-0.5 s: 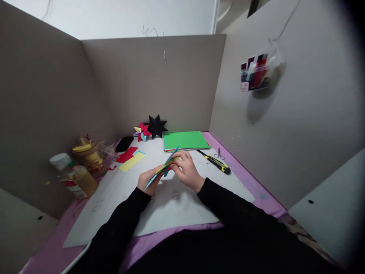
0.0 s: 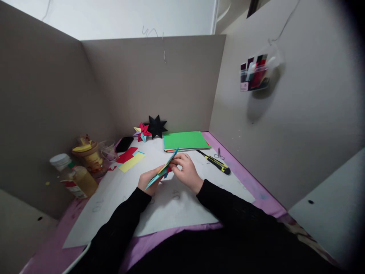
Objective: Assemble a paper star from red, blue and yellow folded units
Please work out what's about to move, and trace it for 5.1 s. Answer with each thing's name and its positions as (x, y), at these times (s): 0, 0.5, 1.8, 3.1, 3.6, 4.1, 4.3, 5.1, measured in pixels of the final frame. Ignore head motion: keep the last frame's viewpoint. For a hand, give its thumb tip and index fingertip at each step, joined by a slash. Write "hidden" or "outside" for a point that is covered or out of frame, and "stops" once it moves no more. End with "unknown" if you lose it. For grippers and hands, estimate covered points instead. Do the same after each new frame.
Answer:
large red, blue and yellow paper star: (163, 170) (163, 169) (165, 168) (165, 168) (165, 168) (156, 160) (157, 160) (166, 173)
left hand: (163, 174)/(166, 168) (164, 173)/(167, 168) (164, 174)/(167, 172) (165, 175)/(168, 170) (165, 176)/(168, 171) (156, 166)/(153, 159) (158, 167)/(156, 161) (163, 175)/(167, 169)
right hand: (171, 164)/(169, 165) (171, 166)/(171, 165) (169, 170)/(167, 168) (171, 167)/(170, 167) (173, 163)/(171, 164) (173, 158)/(171, 153) (170, 163)/(167, 162) (175, 170)/(173, 171)

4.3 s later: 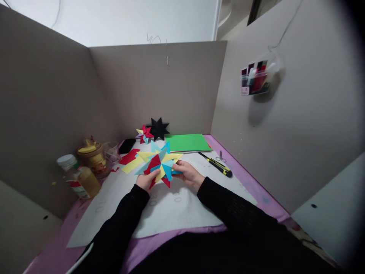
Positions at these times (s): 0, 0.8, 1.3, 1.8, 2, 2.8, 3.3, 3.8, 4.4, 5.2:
large red, blue and yellow paper star: (159, 162) (169, 175) (169, 174) (164, 166) (164, 166) (167, 171) stops
left hand: (160, 169)/(158, 163) (165, 176)/(169, 171) (167, 176)/(170, 167) (163, 171)/(163, 166) (164, 174)/(166, 170) (166, 177)/(169, 179) (165, 176)/(168, 178) (165, 176)/(167, 179) (166, 176)/(169, 178) (167, 176)/(170, 176)
right hand: (172, 165)/(169, 164) (177, 172)/(175, 173) (176, 171)/(174, 171) (181, 159)/(180, 155) (175, 168)/(173, 160) (175, 170)/(173, 170) (177, 171)/(173, 172) (177, 173)/(171, 173) (175, 173)/(171, 171) (175, 168)/(175, 171)

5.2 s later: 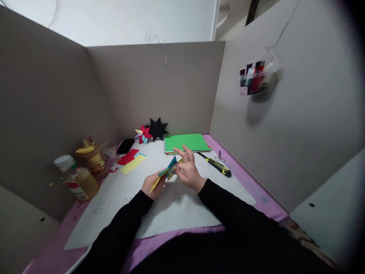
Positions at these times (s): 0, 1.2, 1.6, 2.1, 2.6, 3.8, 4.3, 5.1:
large red, blue and yellow paper star: (167, 170) (168, 171) (167, 170) (167, 170) (167, 171) (167, 170) (155, 159) (167, 169)
left hand: (166, 176)/(170, 176) (166, 177)/(170, 172) (165, 176)/(168, 176) (166, 176)/(168, 179) (167, 176)/(170, 179) (166, 176)/(169, 177) (155, 167)/(155, 161) (143, 172)/(159, 165)
right hand: (174, 169)/(174, 171) (172, 170)/(173, 171) (172, 172)/(171, 170) (171, 173)/(169, 171) (171, 172)/(171, 172) (172, 170)/(173, 170) (174, 159)/(187, 143) (175, 168)/(173, 162)

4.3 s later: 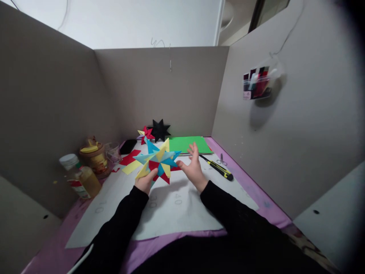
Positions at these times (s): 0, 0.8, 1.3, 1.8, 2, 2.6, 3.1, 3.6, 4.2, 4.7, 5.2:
large red, blue and yellow paper star: (157, 160) (169, 170) (169, 176) (166, 168) (168, 171) stops
left hand: (158, 168)/(157, 162) (146, 173)/(161, 166) (167, 176)/(170, 168) (167, 177)/(168, 176) (168, 179)/(170, 177) (168, 177)/(170, 177) (167, 177)/(170, 176) (169, 180)/(171, 176) (168, 179)/(171, 178) (167, 177)/(170, 175) (167, 178)/(171, 178)
right hand: (176, 161)/(190, 145) (177, 169)/(176, 164) (177, 174)/(176, 166) (176, 170)/(176, 162) (176, 171)/(175, 167) (175, 174)/(171, 173) (174, 174)/(172, 172) (174, 173)/(173, 172) (175, 170)/(176, 171) (174, 176)/(172, 173) (174, 174)/(173, 173)

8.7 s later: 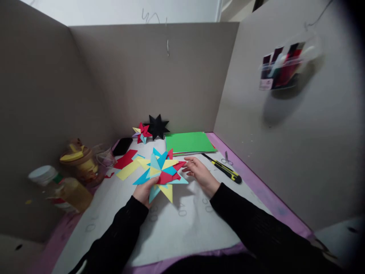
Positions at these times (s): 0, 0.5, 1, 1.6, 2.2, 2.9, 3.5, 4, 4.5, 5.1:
large red, blue and yellow paper star: (160, 172) (166, 158) (170, 158) (159, 156) (171, 163) (172, 163) (173, 166) (173, 166) (172, 163) (173, 162)
left hand: (161, 175)/(162, 169) (164, 161)/(165, 158) (171, 167)/(170, 161) (161, 164)/(162, 160) (172, 171)/(173, 167) (172, 170)/(172, 167) (167, 176)/(170, 163) (168, 176)/(171, 163) (170, 170)/(172, 165) (171, 171)/(174, 166)
right hand: (187, 160)/(185, 159) (184, 157)/(186, 150) (180, 153)/(177, 146) (168, 157)/(165, 145) (178, 166)/(175, 165) (182, 168)/(176, 166) (180, 160)/(179, 164) (179, 162)/(179, 161) (177, 166)/(175, 164) (178, 164)/(175, 163)

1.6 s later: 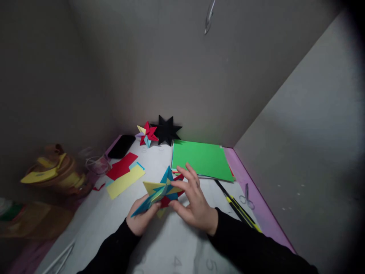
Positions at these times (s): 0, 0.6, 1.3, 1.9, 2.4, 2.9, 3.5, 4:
large red, blue and yellow paper star: (161, 193) (176, 210) (178, 210) (178, 211) (178, 209) (178, 207) (179, 209) (180, 215)
left hand: (163, 203)/(165, 192) (176, 225)/(178, 213) (177, 224)/(178, 215) (168, 220)/(175, 203) (168, 220)/(176, 203) (173, 220)/(178, 208) (175, 222)/(179, 210) (178, 226)/(184, 214)
right hand: (174, 201)/(172, 184) (185, 218)/(182, 218) (191, 222)/(184, 222) (191, 212)/(187, 213) (188, 207)/(189, 205) (185, 215)/(182, 210) (187, 219)/(182, 217) (192, 220)/(186, 223)

